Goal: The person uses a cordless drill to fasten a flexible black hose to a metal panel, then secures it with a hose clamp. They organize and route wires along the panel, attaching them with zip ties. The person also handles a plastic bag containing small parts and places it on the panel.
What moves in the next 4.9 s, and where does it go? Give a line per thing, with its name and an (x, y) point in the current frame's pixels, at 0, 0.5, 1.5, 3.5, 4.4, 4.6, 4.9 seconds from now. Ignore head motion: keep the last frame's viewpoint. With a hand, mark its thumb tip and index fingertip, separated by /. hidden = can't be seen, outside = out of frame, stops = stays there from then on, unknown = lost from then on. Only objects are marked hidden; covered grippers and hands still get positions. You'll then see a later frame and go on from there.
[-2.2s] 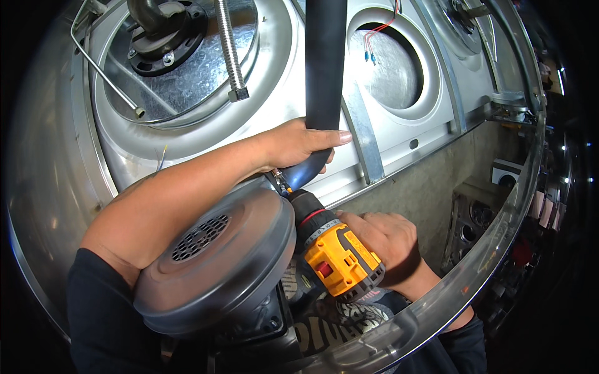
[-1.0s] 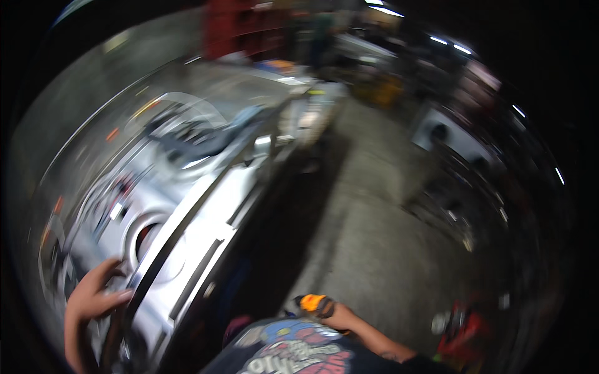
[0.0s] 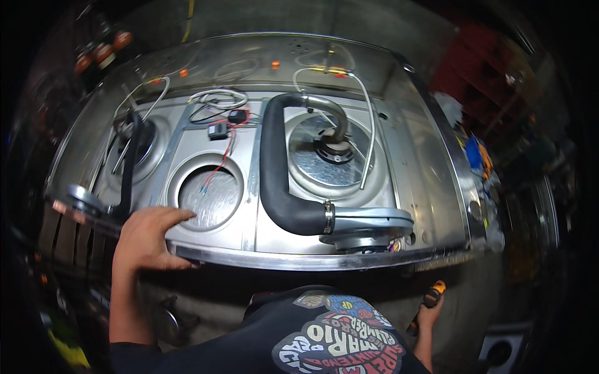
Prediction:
yellow and black cordless drill: (431, 297) (440, 287) (465, 253) hidden hidden hidden hidden
black power cable: hidden (364, 259) hidden (313, 214) (310, 182) (302, 166) (300, 162)
left hand: (189, 269)/(186, 217) (207, 296)/(178, 281) (406, 233)/(408, 225) (260, 210)/(263, 205) (287, 176)/(287, 173) (284, 155)/(282, 155) (288, 146)/(281, 155)
right hand: (422, 306)/(439, 294) (429, 248)/(432, 244) (375, 259)/(379, 244) (318, 207)/(319, 207) (324, 196)/(318, 194) (327, 177)/(320, 170) (341, 174)/(329, 162)

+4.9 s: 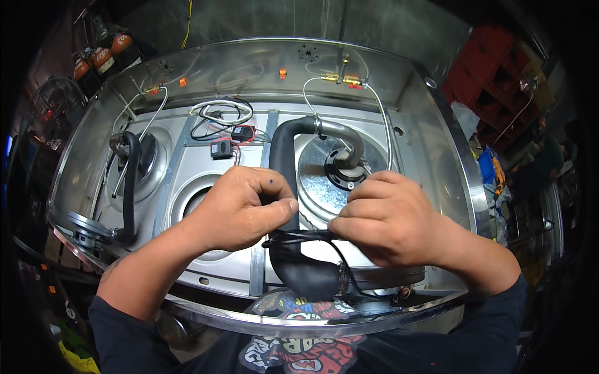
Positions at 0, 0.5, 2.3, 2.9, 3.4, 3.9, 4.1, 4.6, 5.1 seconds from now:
black power cable: (304, 237) (295, 250) (313, 242) (301, 253) (294, 254) (297, 257) (298, 253) (338, 267) (322, 248)
left hand: (292, 206)/(285, 212) (299, 220)/(296, 223) (315, 218)/(313, 209) (318, 214)/(324, 212) (307, 201)/(308, 213) (308, 226)/(314, 205) (308, 223)/(310, 207) (324, 255)/(332, 248) (329, 223)/(328, 202)
right hand: (350, 238)/(337, 229) (312, 233)/(310, 226) (319, 211)/(331, 227) (324, 234)/(333, 219) (320, 237)/(314, 223) (326, 250)/(308, 238) (329, 248)/(313, 235) (324, 230)/(318, 225) (322, 232)/(321, 228)

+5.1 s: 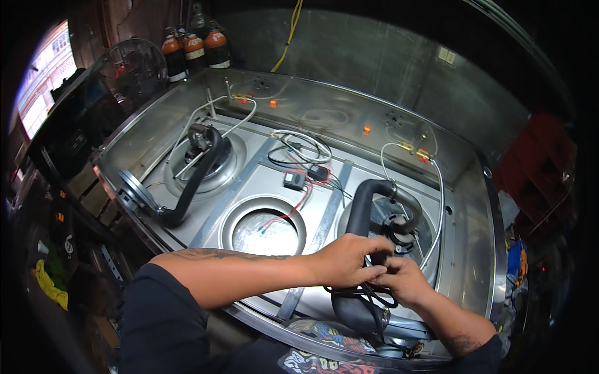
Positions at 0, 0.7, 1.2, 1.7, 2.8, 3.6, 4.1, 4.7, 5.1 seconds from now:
black power cable: (367, 292) (369, 284) (359, 303) (351, 296) (355, 285) (341, 248) (274, 264) (336, 250) (332, 231)
left hand: (384, 272)/(387, 255) (369, 277)/(360, 274) (355, 284)/(379, 278) (355, 279)/(356, 271) (361, 296)/(377, 257) (254, 139)/(261, 136) (193, 116)/(186, 108) (333, 221)/(340, 215) (280, 154)/(294, 141)
right hand: (369, 279)/(368, 276) (378, 275)/(384, 269) (377, 265)/(376, 262) (376, 292)/(368, 281) (383, 261)/(383, 259) (402, 269)/(391, 243) (348, 350)/(342, 314) outside outside

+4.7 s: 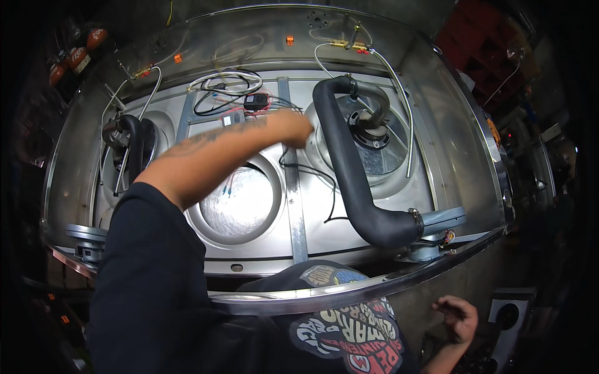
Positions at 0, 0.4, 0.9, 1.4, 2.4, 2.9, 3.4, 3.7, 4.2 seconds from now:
black power cable: (314, 172) (298, 156) stops
black power cable: hidden hidden hidden hidden (102, 229) (98, 226) (99, 225) (96, 251) (120, 228)
left hand: (298, 143)/(302, 135) (209, 97)/(218, 76) unknown
right hand: (456, 324)/(452, 296) (430, 321)/(429, 300) (384, 232)/(359, 186) (115, 250)/(110, 237) (96, 219)/(107, 203) (91, 221)/(98, 201) (101, 214)/(106, 200) (100, 209)/(105, 199) (162, 243)/(167, 234)

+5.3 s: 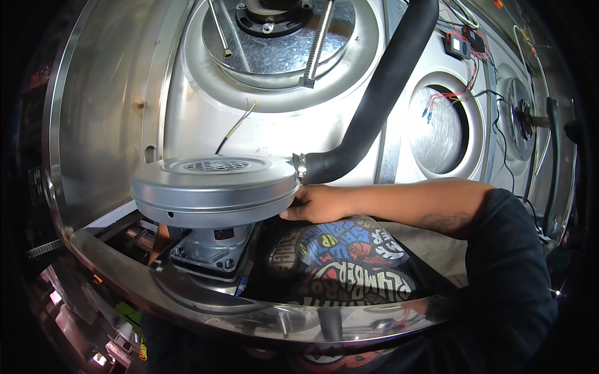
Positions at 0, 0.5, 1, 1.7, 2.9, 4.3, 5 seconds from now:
black power cable: (223, 144) (295, 203) (361, 194) (345, 200) (336, 220) (336, 222) (335, 211)
left hand: (188, 237)/(175, 220) (242, 248)/(220, 233) (366, 200)/(369, 196) (343, 211)/(338, 209) (330, 233)/(337, 234) (333, 237)/(328, 233) (338, 230)/(335, 222)
right hand: (279, 218)/(277, 207) (310, 226)/(303, 212) (372, 196)/(357, 188) (356, 230)/(340, 216) (358, 226)/(354, 228) (354, 224)/(354, 229) (353, 214)/(353, 217)

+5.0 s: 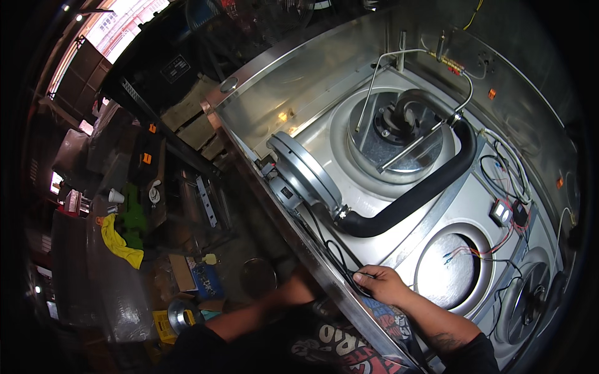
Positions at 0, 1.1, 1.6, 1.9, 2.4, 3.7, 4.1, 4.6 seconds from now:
black power cable: (344, 266) (332, 260) (333, 254) (333, 264) (335, 261) (360, 264) (343, 271) (465, 247)
left hand: (335, 279)/(338, 272) (331, 272)/(328, 270) (328, 270)/(326, 264) (324, 254)/(317, 256) (326, 254)/(326, 253) (316, 297)/(322, 294) (325, 261)/(330, 266) (256, 283)/(256, 279)
right hand: (353, 276)/(351, 281) (342, 282)/(352, 276) (341, 279)/(348, 269) (342, 282)/(342, 283) (339, 290)/(344, 290) (359, 276)/(353, 251) (380, 279)/(379, 276) (513, 260)/(513, 265)

